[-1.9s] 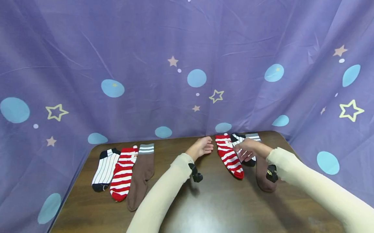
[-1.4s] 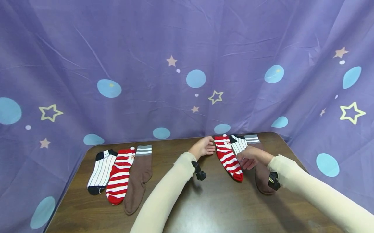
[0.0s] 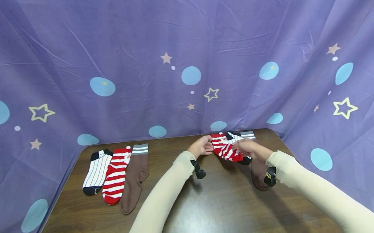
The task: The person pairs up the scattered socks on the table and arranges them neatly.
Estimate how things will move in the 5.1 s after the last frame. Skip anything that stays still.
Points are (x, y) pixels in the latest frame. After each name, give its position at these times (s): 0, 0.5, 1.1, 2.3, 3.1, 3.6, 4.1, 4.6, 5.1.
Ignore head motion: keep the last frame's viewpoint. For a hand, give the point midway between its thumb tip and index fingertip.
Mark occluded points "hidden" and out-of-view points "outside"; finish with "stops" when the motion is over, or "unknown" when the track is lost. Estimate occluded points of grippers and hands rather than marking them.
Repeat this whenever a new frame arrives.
red and white striped sock: (224, 150) (226, 153) (220, 152) (216, 155) (211, 154) (211, 147) (209, 142) (206, 139) (203, 138)
left hand: (208, 142) (211, 144) (203, 141) (195, 140) (188, 146) (188, 142) (183, 137) (181, 134) (175, 135)
right hand: (227, 149) (226, 152) (226, 159) (226, 159) (228, 156) (228, 146) (228, 140) (226, 135) (225, 134)

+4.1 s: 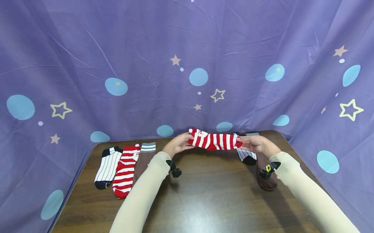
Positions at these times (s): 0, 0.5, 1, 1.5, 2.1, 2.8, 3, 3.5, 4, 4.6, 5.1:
red and white striped sock: (214, 141) (212, 138) (209, 136) (203, 135) (198, 137) (195, 140) (195, 140) (194, 142) (193, 142) stops
left hand: (190, 137) (187, 133) (182, 134) (176, 134) (170, 133) (169, 135) (168, 136) (168, 137) (167, 138) stops
right hand: (234, 140) (232, 135) (230, 134) (226, 132) (222, 133) (215, 138) (215, 137) (214, 136) (213, 136) (210, 138) (210, 139)

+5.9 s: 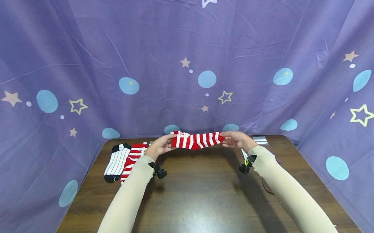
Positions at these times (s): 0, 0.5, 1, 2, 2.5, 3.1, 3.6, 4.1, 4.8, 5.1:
red and white striped sock: (197, 141) (195, 138) (195, 142) (195, 145) (195, 146) (196, 147) (195, 147) stops
left hand: (173, 136) (171, 135) (170, 138) (170, 143) (169, 144) stops
right hand: (216, 135) (214, 134) (213, 137) (212, 140) (212, 141) stops

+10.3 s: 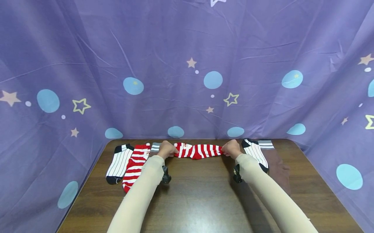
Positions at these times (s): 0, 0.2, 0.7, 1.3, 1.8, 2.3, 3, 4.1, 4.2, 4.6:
left hand: (171, 151) (171, 151) (170, 149) (153, 139) (138, 139) (127, 143) (126, 145) (130, 149) (130, 150) (127, 152)
right hand: (218, 150) (219, 150) (219, 147) (189, 142) (158, 159) (138, 176) (134, 181) (133, 179) (134, 180) (133, 182)

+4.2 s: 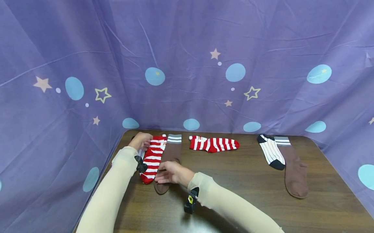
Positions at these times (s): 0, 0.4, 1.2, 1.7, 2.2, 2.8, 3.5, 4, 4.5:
left hand: (147, 141) (145, 143) (146, 148) (147, 149) (146, 149) (146, 149) (145, 151) (147, 150) (149, 150)

